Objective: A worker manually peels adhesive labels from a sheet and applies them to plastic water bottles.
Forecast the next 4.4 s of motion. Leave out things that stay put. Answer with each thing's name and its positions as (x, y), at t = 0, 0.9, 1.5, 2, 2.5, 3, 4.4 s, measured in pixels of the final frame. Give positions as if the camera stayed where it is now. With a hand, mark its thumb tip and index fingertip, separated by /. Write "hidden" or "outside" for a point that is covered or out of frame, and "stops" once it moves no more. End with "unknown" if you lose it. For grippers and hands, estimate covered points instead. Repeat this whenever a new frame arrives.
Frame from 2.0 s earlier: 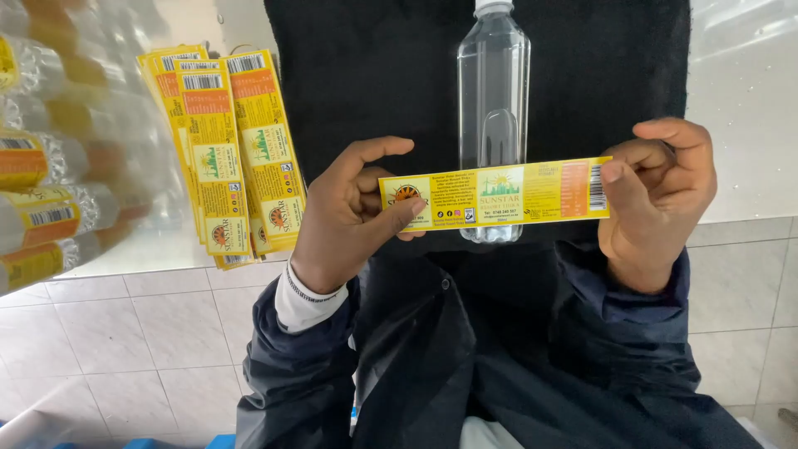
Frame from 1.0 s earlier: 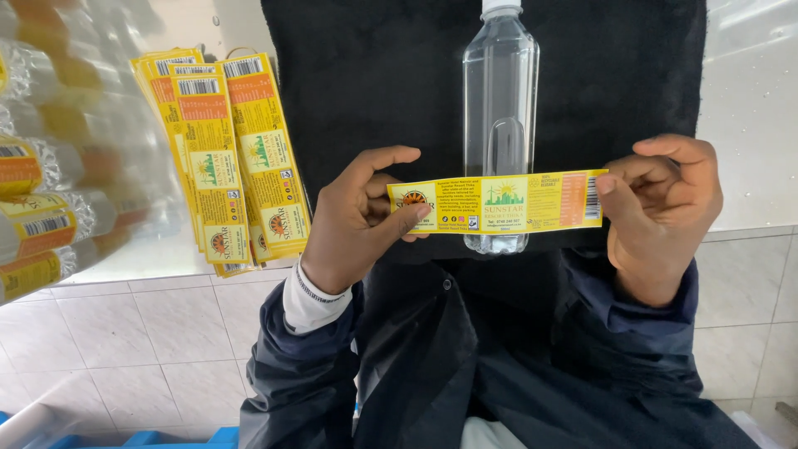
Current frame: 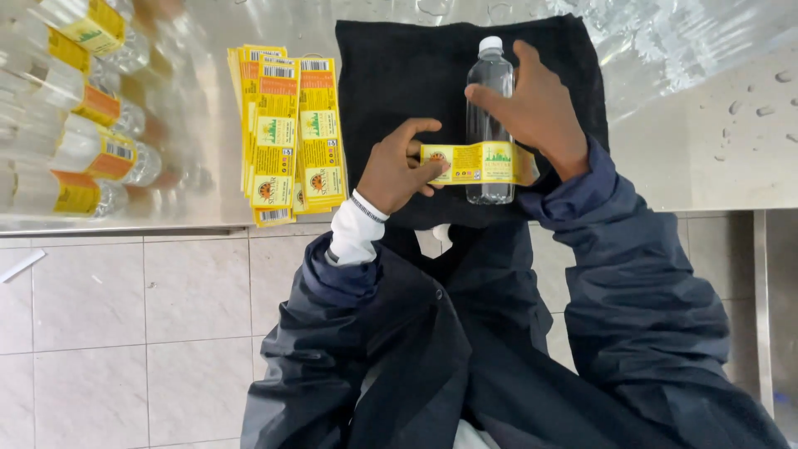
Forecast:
clear plastic water bottle: (490, 122) (632, 230) (466, 200) (457, 226) (450, 253) (387, 271) (285, 153)
yellow bottle label: (489, 163) (516, 268) (481, 274) (477, 289) (472, 301) (448, 297) (353, 196)
left hand: (448, 163)/(440, 128) (572, 299)/(513, 196) (513, 219)/(479, 157) (519, 256)/(464, 208) (478, 322)/(472, 238) (368, 330)/(368, 241) (333, 186)/(236, 128)
right hand: (471, 91)/(520, 43) (628, 274)/(700, 197) (533, 211)/(611, 125) (469, 245)/(491, 207) (433, 283)/(476, 242) (413, 317)/(472, 235) (494, 233)/(515, 212)

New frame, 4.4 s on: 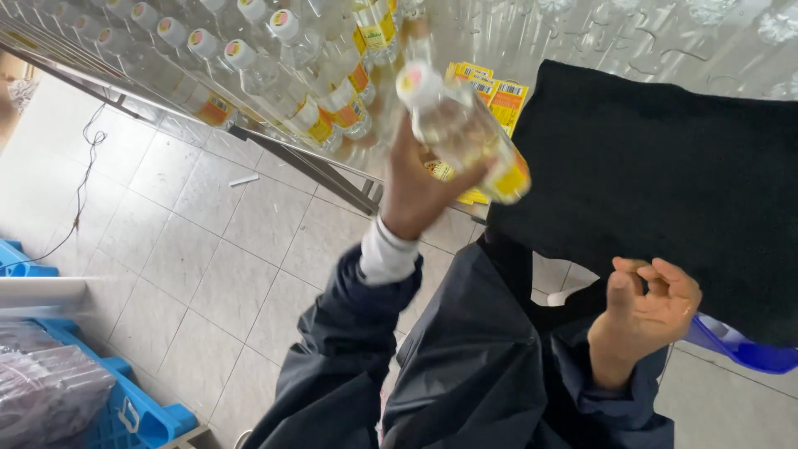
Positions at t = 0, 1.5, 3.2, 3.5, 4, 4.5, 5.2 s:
clear plastic water bottle: hidden hidden hidden hidden (789, 193) (636, 167) (636, 167)
yellow bottle label: hidden (463, 123) (465, 132) (464, 137) stops
left hand: (492, 162)/(444, 99) (459, 166)/(453, 151) (461, 164)/(450, 162) (462, 167)/(450, 156) (462, 161)/(450, 157) stops
right hand: (621, 272)/(654, 265) (592, 334)/(664, 335) outside outside (792, 134)/outside (643, 135)/(611, 124) outside

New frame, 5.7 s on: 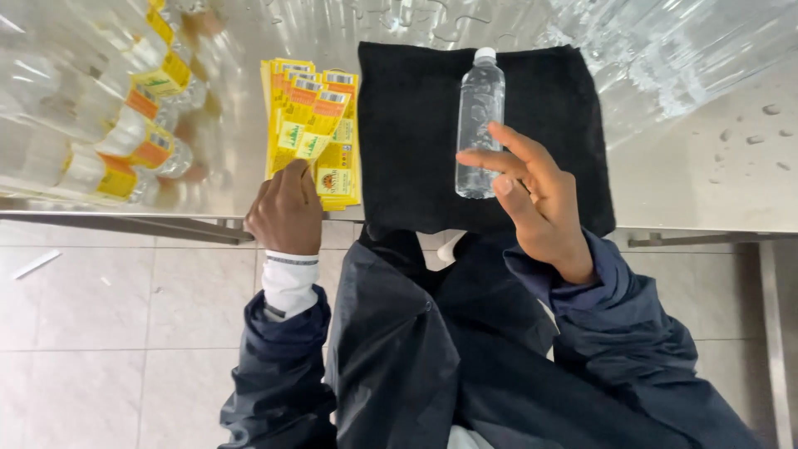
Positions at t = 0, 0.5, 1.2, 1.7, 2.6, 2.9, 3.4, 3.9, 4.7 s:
clear plastic water bottle: (480, 125) (417, 122) (514, 147) (508, 154) stops
yellow bottle label: (313, 142) (303, 144) (425, 154) (441, 159) (402, 188) (459, 177) (484, 245) (460, 255) (454, 247)
white label backing paper: hidden hidden hidden hidden hidden hidden hidden (500, 292) (502, 274)
left hand: (304, 171)/(306, 166) (298, 169)/(300, 163) (402, 208)/(394, 188) (447, 224)/(442, 228) (451, 241)/(441, 225) (456, 244)/(443, 204) (470, 284)/(483, 268) (458, 276)/(463, 270) (484, 273)/(488, 264)
right hand: (504, 179)/(489, 128) (434, 192)/(440, 127) (498, 166)/(549, 114) (456, 239)/(484, 218) (478, 244)/(494, 213) (485, 243)/(487, 220) (507, 275)/(529, 250) (511, 286)/(532, 273) (517, 270)/(499, 258)

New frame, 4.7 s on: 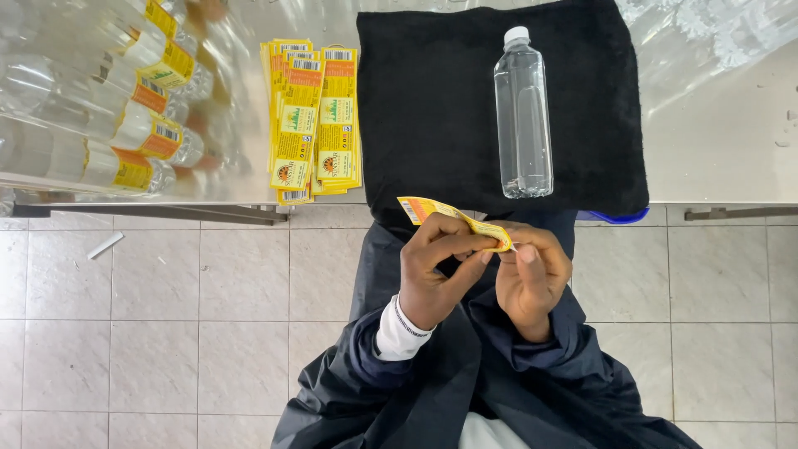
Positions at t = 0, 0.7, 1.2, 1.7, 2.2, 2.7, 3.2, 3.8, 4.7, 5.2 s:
yellow bottle label: (459, 220) (512, 240) (490, 237) (529, 244) (515, 268) (507, 235) (501, 235) (501, 263) (484, 246) (417, 207)
white label backing paper: (514, 248) (646, 248) hidden hidden hidden hidden hidden hidden hidden hidden
thin label edge strip: hidden hidden hidden hidden hidden hidden hidden hidden (523, 261) (639, 238)
left hand: (488, 247)/(492, 238) (448, 244)/(460, 232) (470, 236)/(479, 239) (511, 254)/(540, 240) (502, 263)/(536, 252) (488, 265)/(529, 260) (479, 262)/(520, 259) (476, 251)/(510, 245) (460, 234)/(478, 219) (379, 193)/(369, 167)
right hand: (529, 243)/(511, 231) (705, 251)/(686, 238) (698, 204)/(703, 196) (547, 261)/(561, 262) (539, 261)/(540, 251) (528, 272)/(533, 262) (534, 273)/(532, 268) (516, 267)/(518, 253) (536, 262)/(555, 247) (644, 243)/(644, 239)

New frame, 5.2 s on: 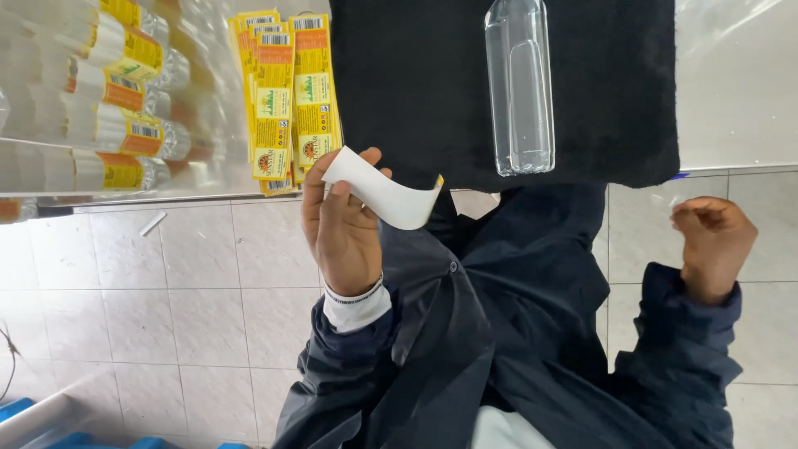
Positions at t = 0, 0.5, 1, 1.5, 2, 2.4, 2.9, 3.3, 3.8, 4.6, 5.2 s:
clear plastic water bottle: (519, 82) (519, 82) (519, 82) (519, 82) (519, 82) (519, 82) (519, 82) (519, 82) (519, 82) (519, 82) (525, 65)
yellow bottle label: (389, 196) (505, 235) (446, 266) (461, 282) (527, 203) (539, 134) (543, 145) (542, 147) (542, 148) (541, 130) (528, 120)
left hand: (344, 185)/(332, 156) (432, 302)/(411, 241) (426, 325)/(436, 296) (390, 312)/(405, 248) (453, 215)/(453, 214) (462, 136)/(460, 145) (469, 137)/(465, 146) (469, 139)/(464, 146) (469, 142)/(464, 147) (479, 129)/(475, 133) (476, 112)/(475, 121)
right hand: (680, 207)/(681, 203) (745, 168)/(713, 207) (515, 236)/(507, 203) (535, 232)/(534, 229) (642, 188)/(641, 185) (635, 116)/(639, 124) (632, 140)/(643, 149) (630, 143)/(644, 155) (627, 144)/(639, 155) (666, 90)/(690, 92) (494, 29)/outside

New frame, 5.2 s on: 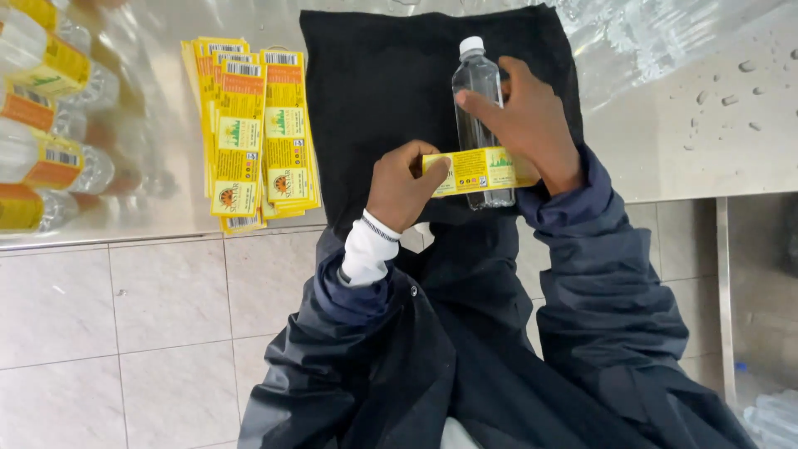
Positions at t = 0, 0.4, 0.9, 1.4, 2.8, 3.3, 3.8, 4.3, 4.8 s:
clear plastic water bottle: (483, 123) (573, 115) (608, 265) (439, 166) (354, 152) outside hidden hidden hidden
yellow bottle label: (489, 168) (506, 158) (508, 231) (477, 224) (391, 217) outside hidden hidden hidden
left hand: (445, 160)/(441, 167) (481, 252)/(483, 233) (541, 295)/(499, 196) (475, 167)/(429, 116) (389, 214)/(336, 164) outside outside (306, 239)/(268, 185) (230, 229)/(219, 228)
right hand: (463, 93)/(502, 60) (586, 88)/(595, 80) (571, 305)/(673, 242) (610, 208)/(636, 136) (383, 247)/(400, 212) (455, 264)/(447, 263) (457, 257)/(450, 257) (477, 250)/(470, 249) (334, 2)/outside

